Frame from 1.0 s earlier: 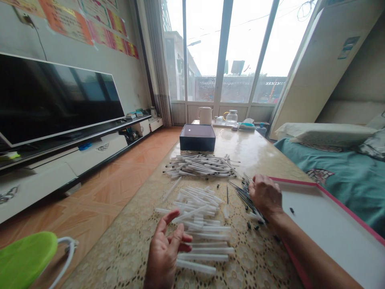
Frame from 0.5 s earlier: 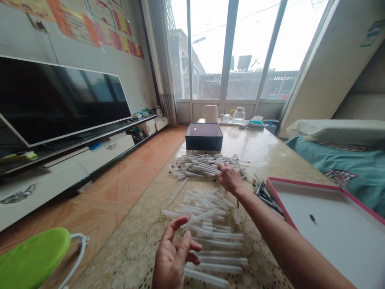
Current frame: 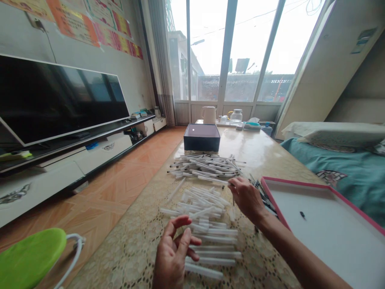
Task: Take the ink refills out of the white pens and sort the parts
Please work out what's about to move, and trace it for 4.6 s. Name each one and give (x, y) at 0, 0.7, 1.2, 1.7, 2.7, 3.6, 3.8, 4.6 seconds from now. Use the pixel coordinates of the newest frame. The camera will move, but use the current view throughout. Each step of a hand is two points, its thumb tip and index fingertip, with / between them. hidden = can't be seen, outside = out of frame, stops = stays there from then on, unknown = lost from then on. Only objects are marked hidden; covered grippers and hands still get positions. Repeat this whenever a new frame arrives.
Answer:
white pen: (221, 182) (229, 281) hidden hidden (205, 238) (207, 240) stops
left hand: (193, 227)/(188, 218) (220, 281)/(217, 285) unknown
right hand: (231, 186)/(229, 188) (247, 286)/(246, 276) unknown

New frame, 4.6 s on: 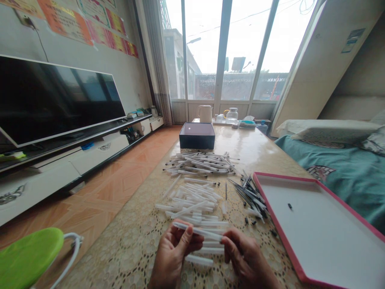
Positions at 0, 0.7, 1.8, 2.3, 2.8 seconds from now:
white pen: (198, 232) (198, 231) (181, 220) (192, 228) (184, 256)
ink refill: hidden hidden (221, 228) (257, 188) hidden
left hand: (196, 227)/(193, 230) (197, 228)/(192, 231) (181, 220)/(176, 222) (190, 223)/(180, 207) (183, 221)/(176, 210)
right hand: (223, 238)/(223, 254) (222, 238)/(222, 249) (242, 237)/(246, 246) (264, 195)/(266, 200) (231, 186)/(230, 188)

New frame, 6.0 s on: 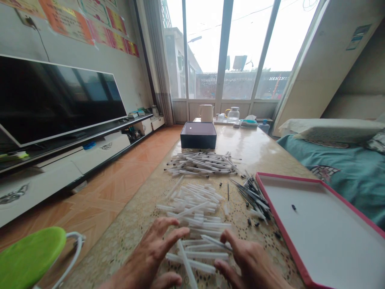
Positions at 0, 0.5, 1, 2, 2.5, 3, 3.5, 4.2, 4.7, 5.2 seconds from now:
white pen: (217, 242) hidden hidden (197, 225) (195, 222) stops
pile of empty white pen barrels: (198, 212) (199, 211) (204, 194) stops
left hand: (179, 276)/(188, 233) (187, 247)/(188, 198) (199, 212)/(198, 180) (197, 219)/(199, 221) (193, 215)/(194, 217) (194, 216)/(194, 218) (193, 216)/(194, 217) (191, 217)/(193, 217) stops
right hand: (217, 262)/(221, 251) (208, 247)/(204, 223) (213, 210)/(211, 196) (218, 226)/(216, 242) (217, 230)/(219, 246) (220, 225)/(220, 242) (218, 229)/(218, 235) (217, 228)/(218, 235) stops

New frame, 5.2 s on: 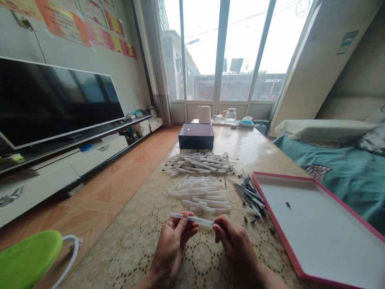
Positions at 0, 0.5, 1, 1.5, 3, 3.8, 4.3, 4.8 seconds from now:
white pen: (192, 219) (191, 216) (186, 213) (197, 218) stops
white pen: hidden hidden hidden hidden (210, 221) (216, 255) (237, 220) (203, 225)
ink refill: hidden hidden (214, 215) (253, 186) hidden hidden hidden hidden
left hand: (189, 216)/(190, 215) (186, 214)/(188, 213) (181, 211)/(183, 211) (196, 215)/(187, 201) (191, 218)/(192, 213) (211, 251)/(204, 267) (203, 227)/(199, 238) (209, 232)/(213, 232)
right hand: (215, 227)/(216, 236) (216, 223)/(218, 224) (227, 213)/(232, 223) (258, 194)/(258, 189) (234, 223)/(230, 226) (216, 261)/(226, 264) (245, 227)/(254, 235) (209, 233)/(209, 242)

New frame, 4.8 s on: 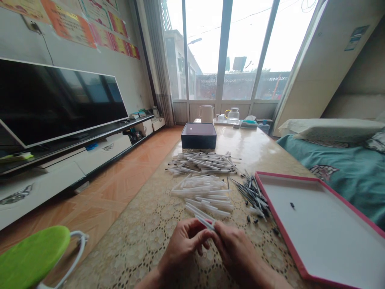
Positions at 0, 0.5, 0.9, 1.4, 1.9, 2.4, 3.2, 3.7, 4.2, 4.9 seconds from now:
white pen: (205, 223) (196, 217) (198, 217) (198, 216) (198, 216) (198, 216) (198, 215) (198, 215) (178, 207) (198, 224)
left hand: (212, 230)/(215, 230) (192, 211)/(194, 213) (194, 213)/(194, 216) (193, 212)/(193, 215) (194, 212)/(193, 215) (193, 212)/(193, 216) (193, 212)/(193, 215) (192, 211)/(192, 214) (175, 206)/(170, 205) (191, 213)/(182, 201)
right hand: (211, 232)/(211, 240) (222, 221)/(220, 238) (220, 224)/(222, 236) (221, 224)/(221, 232) (221, 222)/(221, 234) (222, 223)/(220, 230) (220, 226)/(218, 226) (221, 223)/(221, 228) (243, 210)/(245, 216) (234, 204)/(236, 209)

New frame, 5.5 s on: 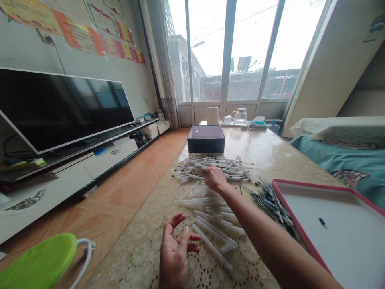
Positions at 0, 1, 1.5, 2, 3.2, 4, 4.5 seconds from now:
white pen: (203, 169) (238, 276) (255, 259) (245, 232) (217, 244) stops
left hand: (191, 225)/(183, 215) (232, 276)/(226, 281) (206, 250)/(195, 278) (213, 229)/(213, 221) (212, 237)/(213, 238) stops
right hand: (204, 176)/(205, 172) (247, 280)/outside (256, 269)/(268, 279) (253, 246)/(252, 254) (247, 254)/(250, 277) (247, 253)/(249, 271) (246, 254)/(245, 261)

